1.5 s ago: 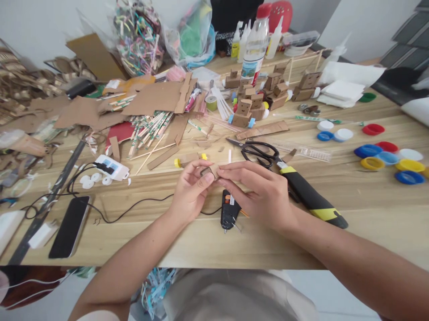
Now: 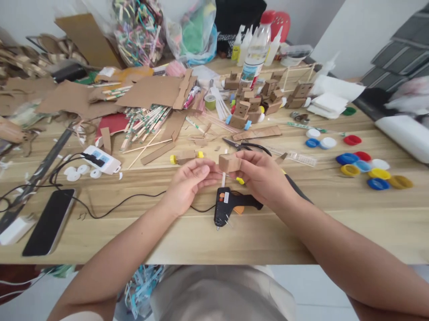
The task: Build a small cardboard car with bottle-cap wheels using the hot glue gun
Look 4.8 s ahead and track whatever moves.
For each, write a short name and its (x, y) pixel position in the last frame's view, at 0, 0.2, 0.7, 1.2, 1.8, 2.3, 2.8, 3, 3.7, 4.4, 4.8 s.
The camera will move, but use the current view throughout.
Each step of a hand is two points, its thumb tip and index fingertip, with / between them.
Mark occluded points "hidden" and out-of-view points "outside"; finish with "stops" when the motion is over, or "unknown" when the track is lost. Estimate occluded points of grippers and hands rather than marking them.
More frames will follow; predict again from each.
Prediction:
small folded cardboard box: (229, 163) (226, 165) (224, 168) (223, 170) (223, 171) (219, 171) (217, 172) (215, 173) (211, 170) stops
left hand: (215, 167)/(213, 164) (219, 174)/(212, 156) (222, 174)/(215, 161) (220, 176)/(214, 163) (228, 180)/(218, 169) (220, 178)/(215, 162) (213, 171)/(212, 159) (213, 170)/(214, 160) (210, 170)/(215, 159) (214, 171)/(214, 157) (211, 171)/(212, 158)
right hand: (223, 162)/(229, 167) (222, 165)/(224, 169) (215, 172)/(217, 174) (215, 173)/(217, 177) (234, 162)/(226, 170) (228, 172)/(219, 175) (224, 183)/(214, 186) (224, 185)/(213, 190) (222, 186)/(213, 185) (218, 178)/(212, 168) (219, 178)/(212, 167)

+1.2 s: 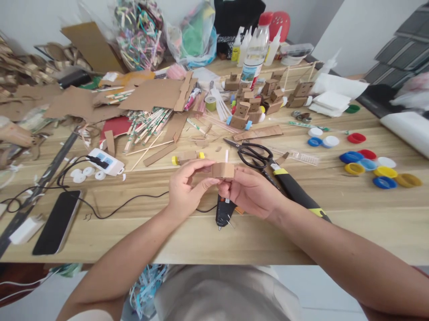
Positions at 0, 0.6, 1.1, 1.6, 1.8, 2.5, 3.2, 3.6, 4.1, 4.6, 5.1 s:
small folded cardboard box: (223, 170) (223, 171) (219, 171) (217, 173) (216, 174) (212, 170) (212, 172) (211, 172) (209, 174) (179, 154) (184, 151)
left hand: (220, 176)/(215, 163) (228, 180)/(219, 170) (220, 178)/(216, 163) (214, 171)/(213, 160) (213, 171)/(215, 161) (210, 171)/(216, 160) (214, 172)/(214, 158) (212, 171)/(212, 159) (207, 175)/(212, 165) (178, 139)/(182, 132) (177, 143)/(186, 133)
right hand: (215, 173)/(217, 178) (234, 163)/(227, 170) (228, 173)/(219, 175) (225, 183)/(214, 186) (225, 185)/(214, 190) (222, 186)/(214, 186) (218, 178)/(213, 168) (220, 178)/(212, 168) (223, 180)/(216, 166) (231, 164)/(219, 167) (213, 153)/(204, 143)

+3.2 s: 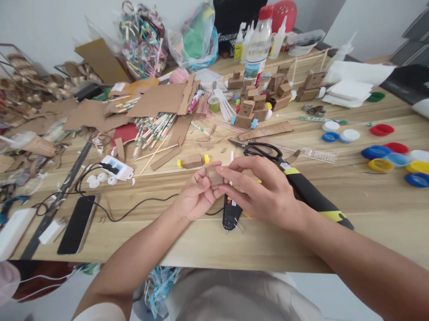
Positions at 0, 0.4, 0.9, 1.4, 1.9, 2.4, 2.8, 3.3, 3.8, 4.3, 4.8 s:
small folded cardboard box: (215, 176) (215, 175) (211, 178) (184, 158) (189, 154) (197, 162) (199, 163) (200, 164) (197, 162) (188, 154) (193, 155)
left hand: (218, 175)/(218, 160) (214, 175)/(216, 162) (208, 179)/(215, 168) (182, 144)/(186, 136) (181, 147)/(189, 137) (193, 153)/(195, 154) (198, 154)/(199, 155) (202, 159)/(198, 158) (197, 161)/(197, 155) (185, 151)/(185, 135) (188, 152)/(188, 136)
right hand: (222, 181)/(215, 172) (224, 182)/(215, 172) (226, 184)/(217, 170) (235, 167)/(222, 171) (216, 157)/(205, 147) (190, 169)/(183, 158) (192, 169)/(186, 161) (193, 172)/(187, 163) (191, 174)/(184, 151) (260, 205)/(251, 199) (252, 206)/(243, 197)

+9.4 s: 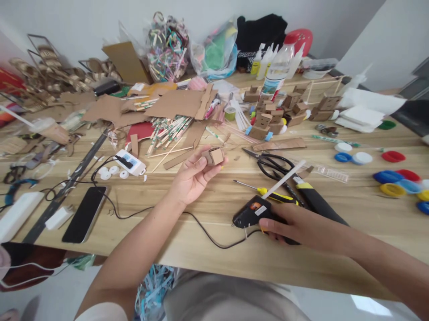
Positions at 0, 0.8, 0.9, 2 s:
small folded cardboard box: (214, 157) (221, 165) (221, 166) (225, 166)
left hand: (210, 155)/(209, 148) (218, 163)/(217, 154) (219, 164)/(218, 155) (218, 174)/(220, 173)
right hand: (252, 215)/(268, 233) (225, 169)/(222, 171) (226, 169)/(222, 171) (229, 171)/(225, 175)

